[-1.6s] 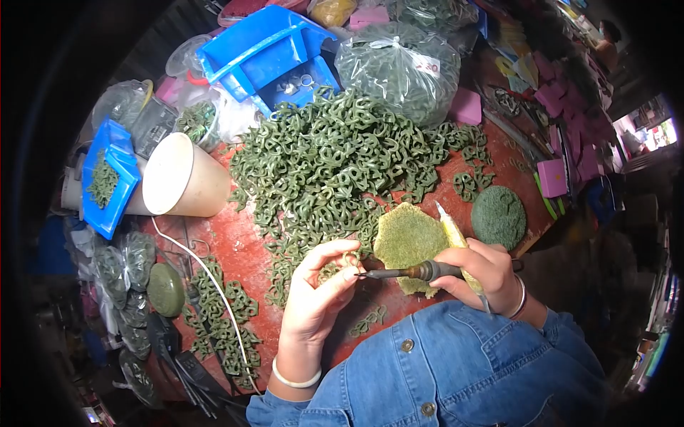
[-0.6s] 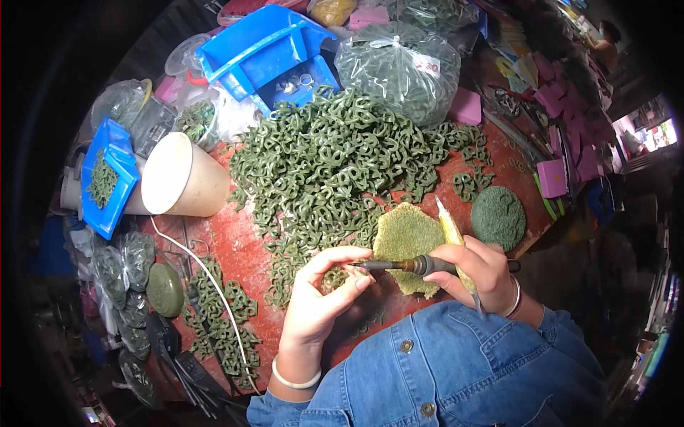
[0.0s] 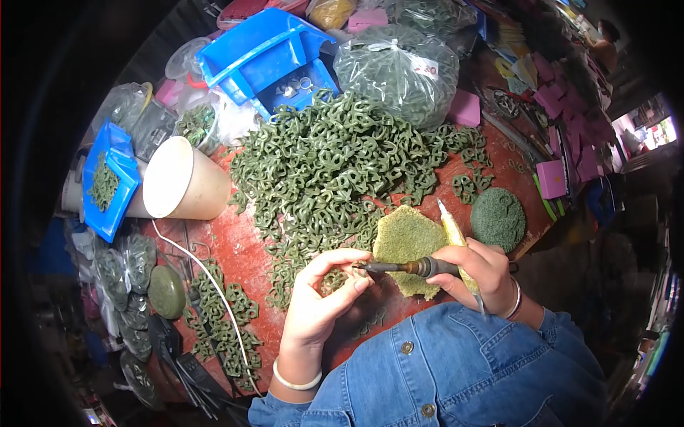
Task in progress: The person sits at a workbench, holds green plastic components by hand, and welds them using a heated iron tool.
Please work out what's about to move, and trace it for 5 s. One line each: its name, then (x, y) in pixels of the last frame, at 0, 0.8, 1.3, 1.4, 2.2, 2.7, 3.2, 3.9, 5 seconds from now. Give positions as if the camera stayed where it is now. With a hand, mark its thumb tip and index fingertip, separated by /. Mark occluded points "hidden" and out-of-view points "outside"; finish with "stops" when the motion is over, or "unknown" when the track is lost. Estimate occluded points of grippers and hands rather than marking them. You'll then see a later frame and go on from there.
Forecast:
black soldering iron: (426, 268) (455, 245) (479, 257) (489, 255) (446, 280) (444, 278) (441, 284) (442, 278) (466, 256)
yellow-handled craft knife: (458, 247) (486, 241) (481, 240) (466, 250) (432, 268) (431, 267) (431, 272) (429, 268) (485, 237)
left hand: (366, 281)/(363, 253) (365, 282)/(360, 252) (367, 284)/(361, 257) (368, 285)/(362, 260) (371, 289)/(357, 270) (370, 290)/(359, 272) (370, 290)/(360, 274) (372, 291)/(361, 274) (369, 289)/(362, 260)
right hand: (429, 281)/(439, 256) (455, 262)/(466, 240) (444, 270)/(447, 233) (442, 277)/(432, 239) (412, 283)/(397, 269) (410, 286)/(397, 271) (408, 289)/(395, 272) (408, 289)/(394, 271) (455, 260)/(460, 233)

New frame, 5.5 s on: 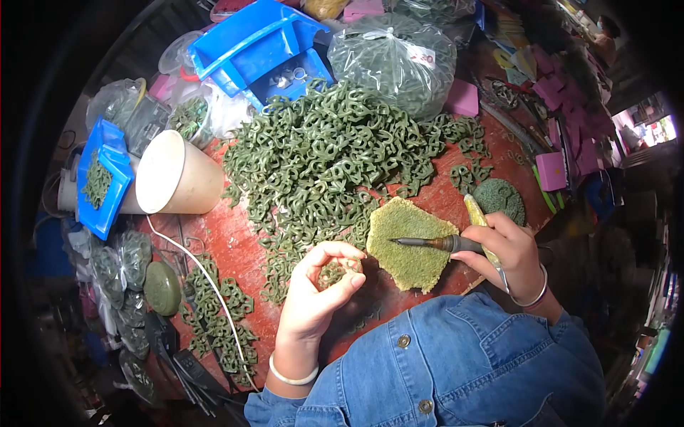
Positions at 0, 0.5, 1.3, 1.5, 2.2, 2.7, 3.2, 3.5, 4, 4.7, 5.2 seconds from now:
black soldering iron: (452, 244) (448, 250) (463, 242) (463, 242) (465, 238) (457, 242) (445, 250) (449, 244) (434, 254) (432, 256) (433, 260)
yellow-handled craft knife: (484, 235) (480, 237) (495, 233) (496, 233) (498, 232) (489, 228) (478, 236) (483, 235) (466, 237) stops
small green plastic component: (352, 265) (337, 263) hidden hidden hidden hidden hidden hidden hidden hidden hidden
left hand: (363, 280)/(357, 255) (343, 273)/(339, 258) (343, 254)/(338, 253) (341, 260)/(335, 256) (347, 262)/(336, 231) (341, 265)/(341, 230) (340, 265)/(343, 232) (343, 267)/(344, 234) (345, 270)/(344, 233) (354, 273)/(347, 237) (355, 272)/(347, 237)
right hand: (460, 258)/(471, 235) (454, 264)/(465, 242) (470, 255)/(483, 237) (469, 256)/(481, 236) (469, 253)/(481, 235) (456, 257)/(469, 235) (443, 265)/(456, 241) (454, 258)/(466, 236) (435, 269)/(446, 243) (433, 269)/(443, 245) (431, 274)/(442, 248)

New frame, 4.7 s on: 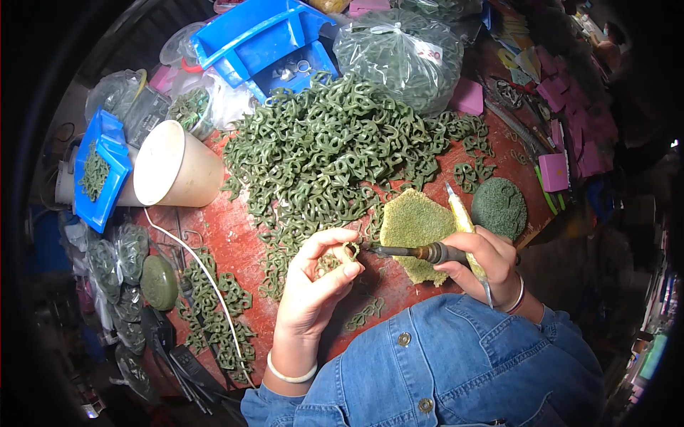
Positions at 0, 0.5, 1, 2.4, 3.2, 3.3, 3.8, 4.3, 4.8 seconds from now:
black soldering iron: (436, 253) (437, 258) (430, 265) (427, 256) (434, 255) (439, 253) (472, 241) (466, 240) (467, 237)
yellow-handled craft knife: (468, 234) (467, 236) (462, 240) (461, 237) (465, 237) (470, 234) (506, 229) (499, 226) (499, 225)
right hand: (436, 266)/(448, 242) (434, 271)/(446, 246) (433, 278)/(443, 252) (429, 273)/(442, 246) (434, 271)/(447, 246) (440, 270)/(452, 244) (475, 254)/(488, 236) (471, 254)/(484, 234) (470, 251)/(484, 232)

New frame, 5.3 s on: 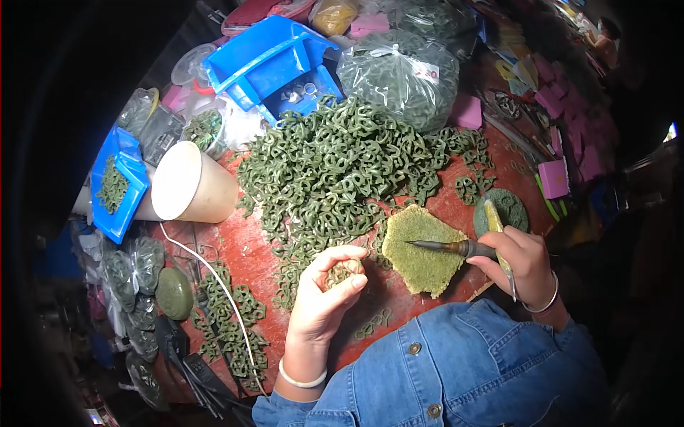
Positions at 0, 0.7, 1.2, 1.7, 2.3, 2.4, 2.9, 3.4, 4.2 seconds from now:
black soldering iron: (468, 249) (473, 246) (472, 248) (478, 248) (478, 246) (478, 247) (480, 248) (482, 248) (465, 250)
yellow-handled craft knife: (499, 237) (504, 236) (503, 238) (509, 240) (510, 239) (508, 239) (511, 240) (515, 241) (498, 238)
left hand: (363, 281)/(358, 249) (361, 282)/(358, 251) (366, 285)/(361, 254) (362, 267)/(356, 260) (359, 263)/(362, 252) (358, 266)/(364, 250) (358, 265)/(355, 262) (354, 271)/(348, 270) (352, 276)/(355, 246)

